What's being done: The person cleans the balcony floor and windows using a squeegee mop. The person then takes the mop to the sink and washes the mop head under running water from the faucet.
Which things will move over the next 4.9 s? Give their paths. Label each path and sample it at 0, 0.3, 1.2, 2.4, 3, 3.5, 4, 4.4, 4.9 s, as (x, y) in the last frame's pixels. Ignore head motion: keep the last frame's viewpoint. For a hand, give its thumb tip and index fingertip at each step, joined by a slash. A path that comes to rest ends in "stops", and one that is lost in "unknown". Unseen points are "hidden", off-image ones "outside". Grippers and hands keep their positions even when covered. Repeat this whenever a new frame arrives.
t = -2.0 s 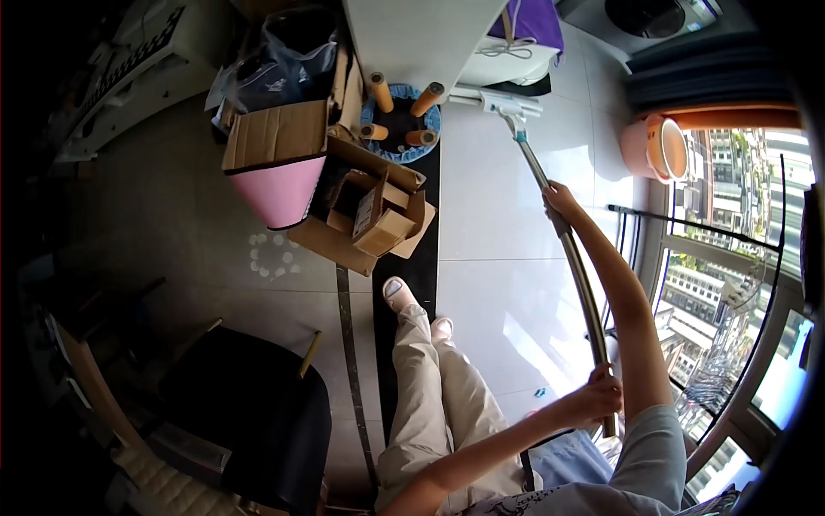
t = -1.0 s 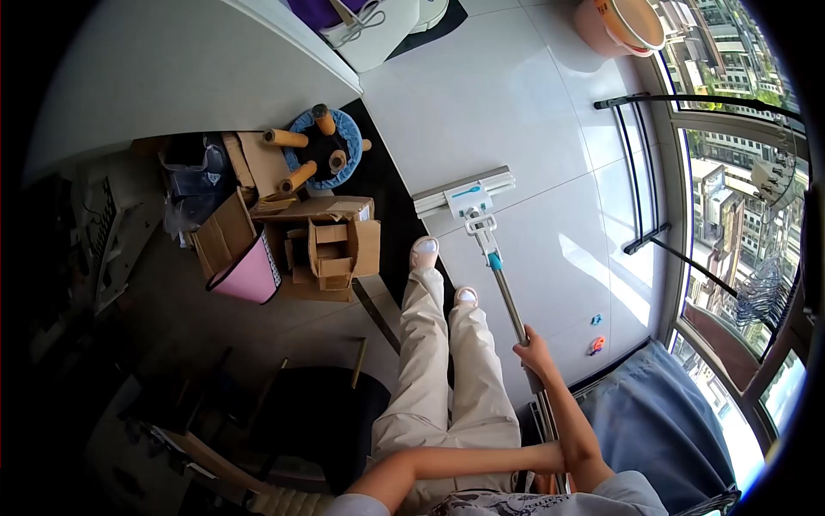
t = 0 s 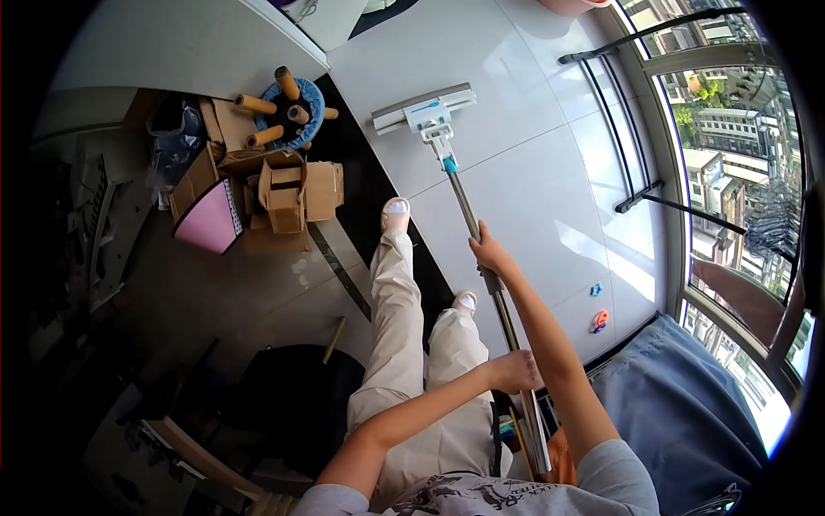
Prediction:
squeegee mop with metal pole: (459, 191) (500, 315) (451, 200) (460, 447) (393, 358) (354, 383) (451, 278) (369, 359) (337, 425)
left hand: (524, 382)/(533, 381) (545, 463)/(550, 460) (573, 444)/(579, 435) outside outside outside (361, 505)/(351, 497) outside outside
right hand: (472, 242)/(483, 222) (509, 353)/(518, 336) (487, 197)/(490, 205) (459, 358)/(459, 361) (405, 325)/(407, 329) (389, 332)/(395, 330) (452, 280)/(459, 276) (381, 337)/(393, 332) (352, 376)/(355, 372)

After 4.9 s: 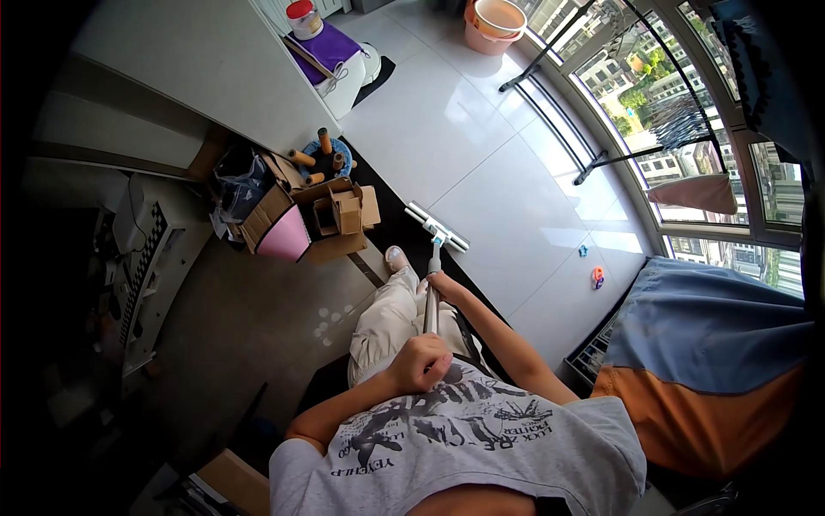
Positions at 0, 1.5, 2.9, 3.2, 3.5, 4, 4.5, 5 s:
squeegee mop with metal pole: (434, 261) (483, 226) (548, 192) (545, 125) (529, 33) outside outside outside
left hand: (448, 360)/(437, 367) (594, 261)/(565, 267) (607, 99)/(607, 113) (606, 32)/(605, 41) outside (534, 17)/(537, 30) (408, 119)/(414, 110) (427, 69)/(433, 71)
right hand: (426, 279)/(427, 281) (479, 229)/(480, 223) (505, 179)/(507, 178) (495, 129)/(498, 131) (481, 64)/(488, 69) (453, 13)/(462, 10) outside outside

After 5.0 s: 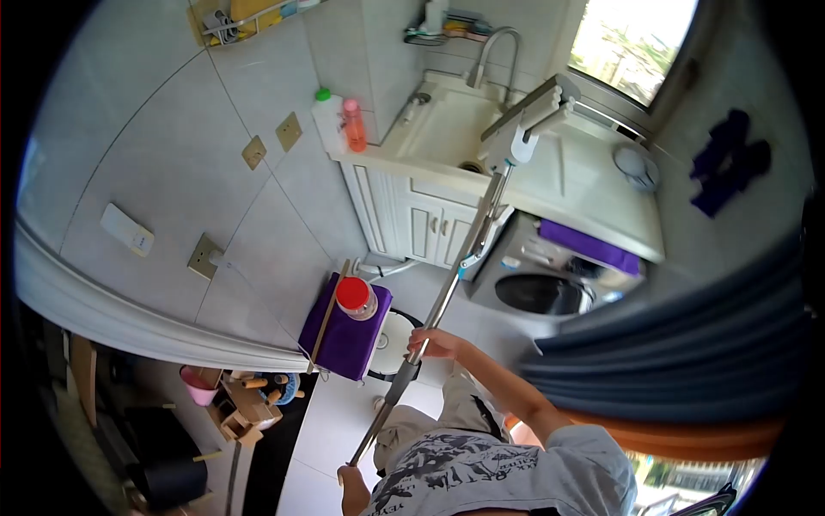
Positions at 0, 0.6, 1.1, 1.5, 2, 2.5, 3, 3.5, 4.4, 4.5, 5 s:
squeegee mop with metal pole: (449, 288) (453, 252) (459, 215) (469, 203) (471, 203) (467, 202) (468, 195) (471, 188) (471, 200) stops
left hand: (349, 462)/(352, 465) (374, 459)/(365, 464) (457, 222)/(462, 228) (472, 208)/(476, 217) (472, 209)/(478, 218) (470, 209)/(475, 219) (473, 196)/(473, 211) (482, 192)/(475, 199) (482, 204)/(472, 211) stops
right hand: (415, 339)/(419, 339) (435, 296)/(441, 300) (442, 283)/(438, 298) (611, 65)/(594, 50) (622, 35)/(614, 28) (615, 25)/(621, 16) (483, 122)/(482, 124) (509, 110)/(514, 109) (473, 77)/(482, 76) (469, 75)/(479, 74) (463, 75)/(474, 70)

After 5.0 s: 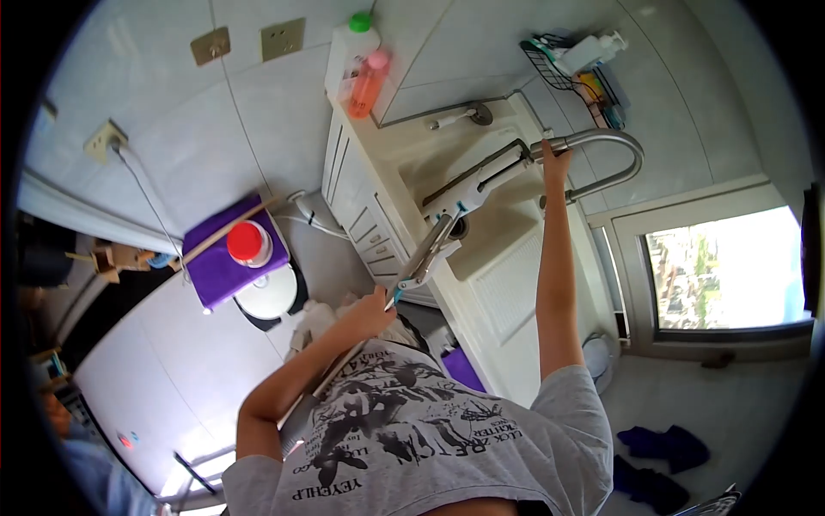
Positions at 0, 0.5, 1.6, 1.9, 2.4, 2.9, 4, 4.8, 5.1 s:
squeegee mop with metal pole: (394, 294) (406, 295) (414, 288) (414, 289) (416, 292) (417, 295) (415, 295) (409, 303) (397, 306)
left hand: (395, 309)/(381, 301) (399, 315)/(390, 302) (405, 312)/(398, 300) (407, 313)/(398, 300) (408, 314)/(401, 306) (407, 314)/(401, 307) (409, 315)/(402, 307) (407, 321)/(397, 304) (400, 326)/(391, 307)
right hand: (542, 140)/(558, 146) (541, 141)/(558, 146) (535, 152)/(554, 155) (533, 152)/(552, 154) (529, 152)/(544, 148) (530, 152)/(539, 149) (533, 151)/(551, 152) (536, 139)/(558, 144) (538, 142)/(558, 147)

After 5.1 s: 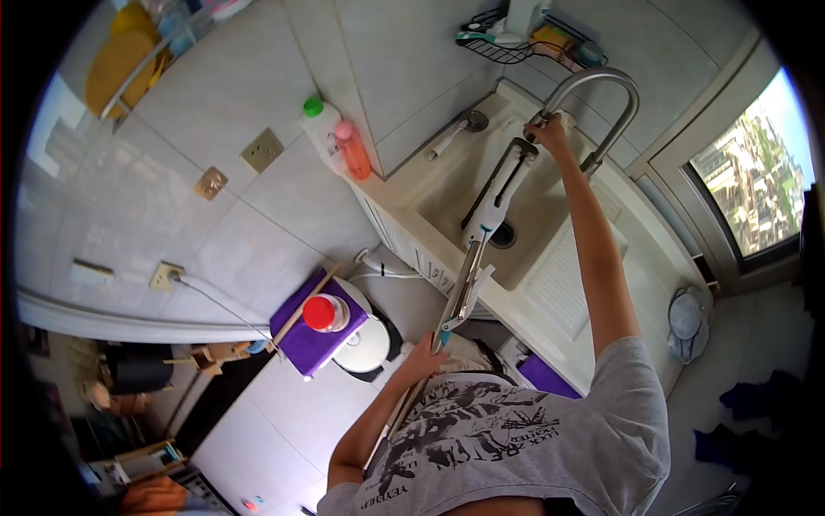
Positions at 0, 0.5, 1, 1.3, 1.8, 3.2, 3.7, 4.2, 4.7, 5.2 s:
squeegee mop with metal pole: (442, 335) (439, 332) (438, 329) (435, 333) (434, 330) (428, 323) (424, 321) (419, 319) (425, 319) (433, 321)
steel gooseneck faucet: (606, 74) (625, 78) (631, 80) (629, 81) (630, 84) (624, 83) (616, 86) (585, 89) (612, 80) (612, 80)
left hand: (447, 353)/(440, 338) (442, 351)/(436, 335) (442, 351)/(435, 334) (440, 353)/(435, 334) (440, 351)/(436, 334) (434, 341)/(428, 332) (430, 340)/(424, 332) (423, 337)/(418, 333) (431, 340)/(424, 335) (433, 344)/(431, 337)
right hand: (526, 124)/(550, 117) (529, 125)/(544, 124) (535, 120)/(549, 118) (535, 121)/(550, 118) (535, 127)/(549, 129) (525, 141)/(533, 140) (526, 139)/(538, 141) (529, 132)/(543, 133) (508, 169)/(523, 166) (459, 243)/(456, 256)

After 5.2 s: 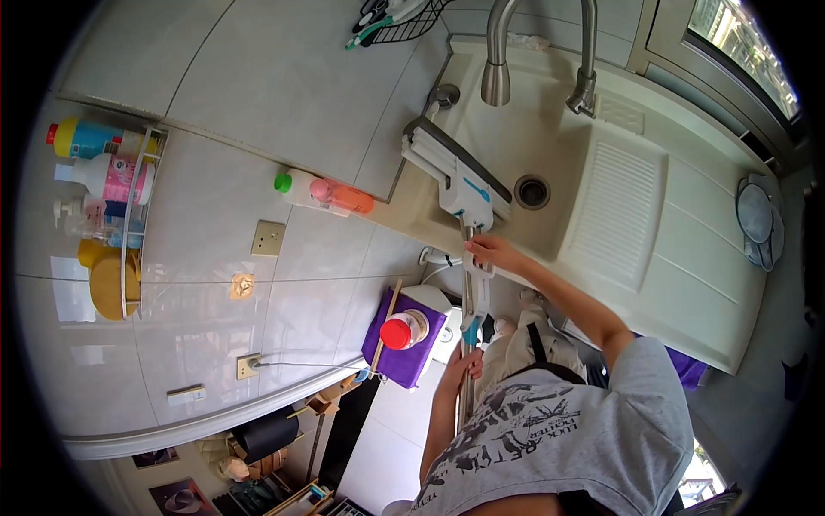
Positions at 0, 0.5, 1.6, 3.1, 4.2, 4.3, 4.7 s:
squeegee mop with metal pole: (470, 332) (464, 342) (428, 362) (425, 337) (443, 350) (444, 359) (459, 355)
left hand: (478, 352)/(478, 344) (434, 427)/(462, 409) (404, 445)/(409, 442) (404, 425)/(410, 420) (413, 448)/(418, 440) (414, 454)/(416, 443) (423, 456)/(425, 430)
right hand: (468, 246)/(474, 257) (483, 246)/(484, 257) (512, 295)/(510, 298) (505, 279)/(510, 271) (513, 253)/(512, 252) (499, 242)/(496, 251) (515, 252)/(510, 252)

